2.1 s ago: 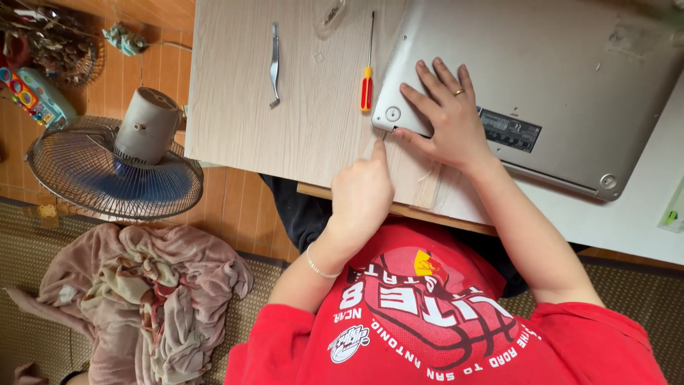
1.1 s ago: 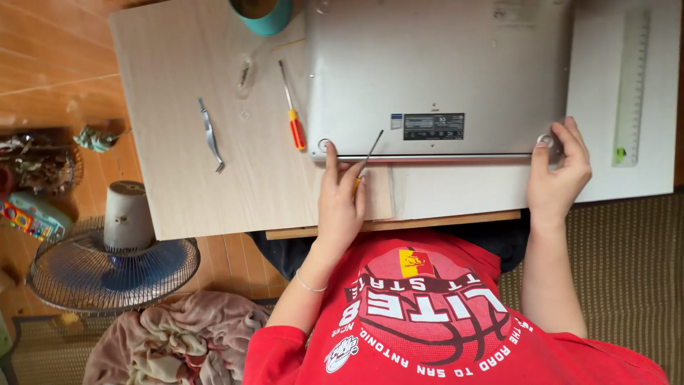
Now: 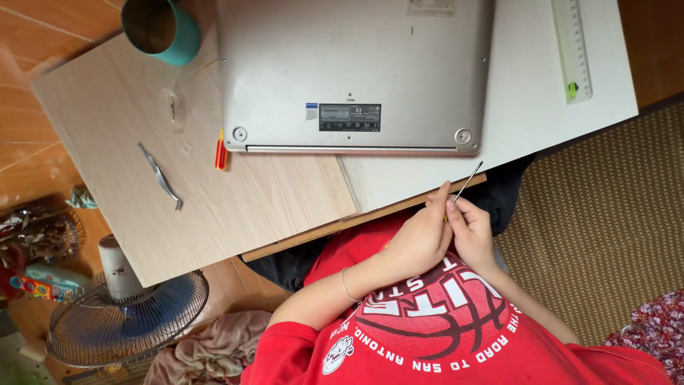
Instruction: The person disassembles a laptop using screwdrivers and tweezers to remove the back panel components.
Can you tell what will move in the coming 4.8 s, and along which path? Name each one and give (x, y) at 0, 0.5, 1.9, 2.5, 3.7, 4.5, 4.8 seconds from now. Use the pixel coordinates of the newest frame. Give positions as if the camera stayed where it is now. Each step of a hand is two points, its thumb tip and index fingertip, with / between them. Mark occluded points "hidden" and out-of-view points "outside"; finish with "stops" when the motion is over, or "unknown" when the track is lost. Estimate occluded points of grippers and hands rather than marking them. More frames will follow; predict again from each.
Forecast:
silver laptop: (355, 59) (355, 59) (372, 69) (412, 68) (406, 83) stops
yellow and blue screwdriver: (454, 200) (465, 214) (255, 123) (278, 13) (324, 220) (320, 226) (335, 224)
left hand: (450, 223)/(448, 185) (432, 191)/(431, 163) (261, 129)/(252, 124) (271, 32)/(268, 7) (316, 240)/(325, 217) (315, 245)/(324, 218) (328, 252)/(334, 219)
right hand: (449, 204)/(435, 197) (467, 198)/(456, 214) (457, 113)/(485, 73) (381, 219)/(381, 186) (476, 114)/(492, 72) (452, 106)/(456, 56) (453, 106)/(456, 58)

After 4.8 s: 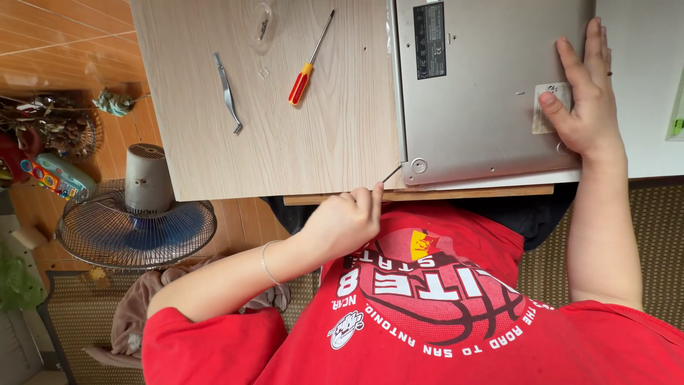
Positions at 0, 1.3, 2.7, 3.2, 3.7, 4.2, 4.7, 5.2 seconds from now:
yellow and blue screwdriver: (376, 187) (366, 188) (384, 182) (370, 183) (366, 179) (377, 193) (359, 181) (369, 187)
left hand: (362, 213)/(377, 182) (349, 203)/(368, 188) (375, 209)/(385, 173) (355, 202)/(376, 178) (352, 190)/(374, 165) (380, 204)/(385, 180) (346, 189)/(376, 169) (370, 198)/(393, 173)
right hand: (538, 95)/(558, 44) (573, 82)/(587, 24) (568, 76)/(566, 31) (574, 77)/(567, 32) (575, 76)/(569, 33) stops

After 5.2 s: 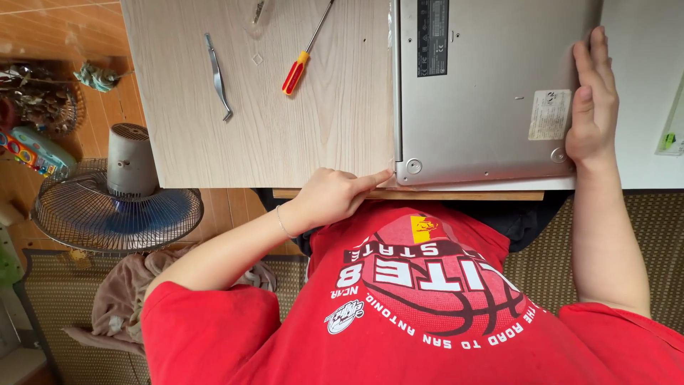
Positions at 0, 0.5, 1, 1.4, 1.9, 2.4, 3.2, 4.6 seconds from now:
yellow and blue screwdriver: (366, 183) (372, 197) (377, 199) (364, 194) (375, 198) (357, 190) (360, 176) (334, 194)
left hand: (366, 194)/(391, 170) (379, 205)/(393, 180) (382, 207)/(391, 176) (355, 206)/(371, 178) (381, 206)/(388, 178) (354, 202)/(374, 175) (357, 188)/(392, 172) (324, 213)/(339, 186)
right hand: (583, 86)/(575, 46) (564, 84)/(577, 42) (556, 83)/(572, 42) (541, 85)/(568, 43) (540, 84)/(570, 41) (539, 83)/(569, 40) (544, 84)/(573, 40) (553, 74)/(583, 36)

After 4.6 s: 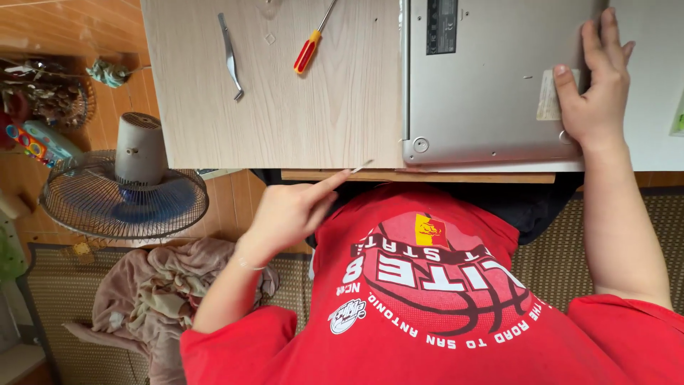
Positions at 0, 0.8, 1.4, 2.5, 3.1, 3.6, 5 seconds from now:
silver laptop: (502, 34) (488, 31) (453, 35) (449, 40) (453, 30) (447, 32) (444, 35)
yellow and blue screwdriver: (340, 179) (376, 101) (307, 178) (313, 168) (313, 174) (321, 189) (331, 179)
left hand: (330, 197)/(345, 172) (374, 111)/(376, 101) (307, 195)/(309, 173) (309, 188)/(308, 156) (317, 182)/(312, 160) (322, 203)/(323, 177) (335, 194)/(334, 166)
right hand: (556, 66)/(586, 29) (487, 139)/(526, 86) (403, 176)/(431, 121) (408, 169)/(428, 116) (406, 170)/(431, 111) stops

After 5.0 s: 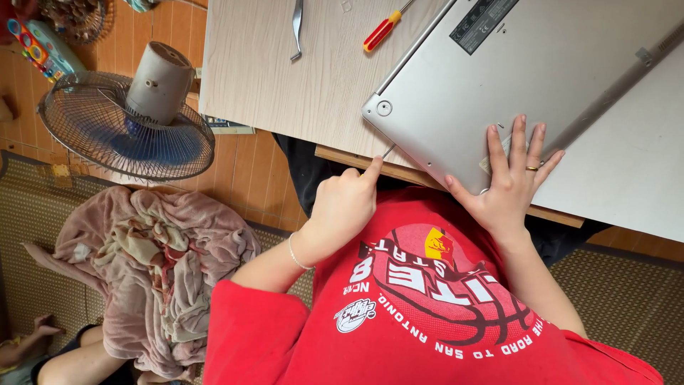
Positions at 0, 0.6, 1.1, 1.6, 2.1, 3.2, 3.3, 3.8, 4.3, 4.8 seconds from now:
silver laptop: (534, 59) (537, 59) (534, 58) (536, 58) (535, 59) (536, 54) (536, 54) (536, 54) (528, 52) (511, 51)
yellow and blue screwdriver: (373, 168) (376, 170) (353, 167) (349, 153) (354, 156) (298, 152) (313, 137) (372, 18) (330, 43) (350, 179)
red and yellow screwdriver: (395, 18) (395, 18) (395, 18) (395, 18) (395, 18) (395, 18) (395, 18) (393, 7) (365, 18) (365, 18)
left hand: (372, 184)/(380, 156) (380, 172)/(383, 154) (358, 177)/(366, 156) (348, 166)/(356, 143) (354, 166)/(360, 139) (320, 152)/(319, 139) (325, 137)/(326, 125) (383, 29)/(376, 14) (334, 70)/(329, 35) (349, 191)/(354, 170)
right hand: (447, 177)/(489, 128) (442, 178)/(488, 126) (444, 175)/(486, 127) (446, 175)/(488, 126) (448, 174)/(488, 126) (497, 176)/(542, 132) (534, 185)/(572, 149) (515, 217)/(507, 195) (472, 201)/(457, 216) (428, 193)/(415, 212)

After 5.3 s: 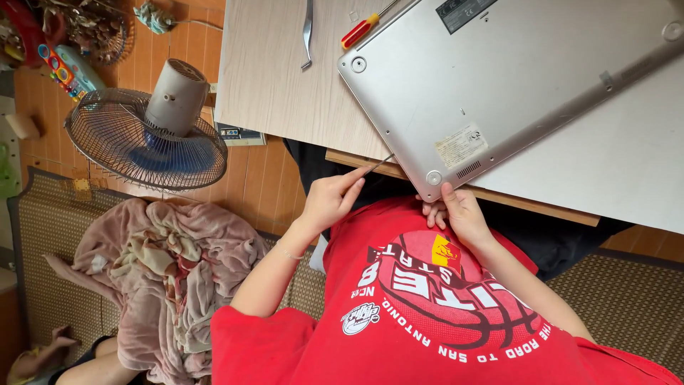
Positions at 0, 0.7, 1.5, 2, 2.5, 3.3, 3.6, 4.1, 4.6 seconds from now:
yellow and blue screwdriver: (361, 175) (367, 169) (365, 165) (368, 166) (381, 192) (371, 193) (370, 193) (384, 192) (375, 193)
left hand: (361, 181)/(369, 165) (367, 181)/(375, 156) (363, 174)/(373, 151) (364, 179)/(379, 150) (375, 206)/(386, 183) (375, 198)/(388, 180) (370, 200)/(387, 180) (380, 210)/(393, 177) (369, 210)/(389, 181)

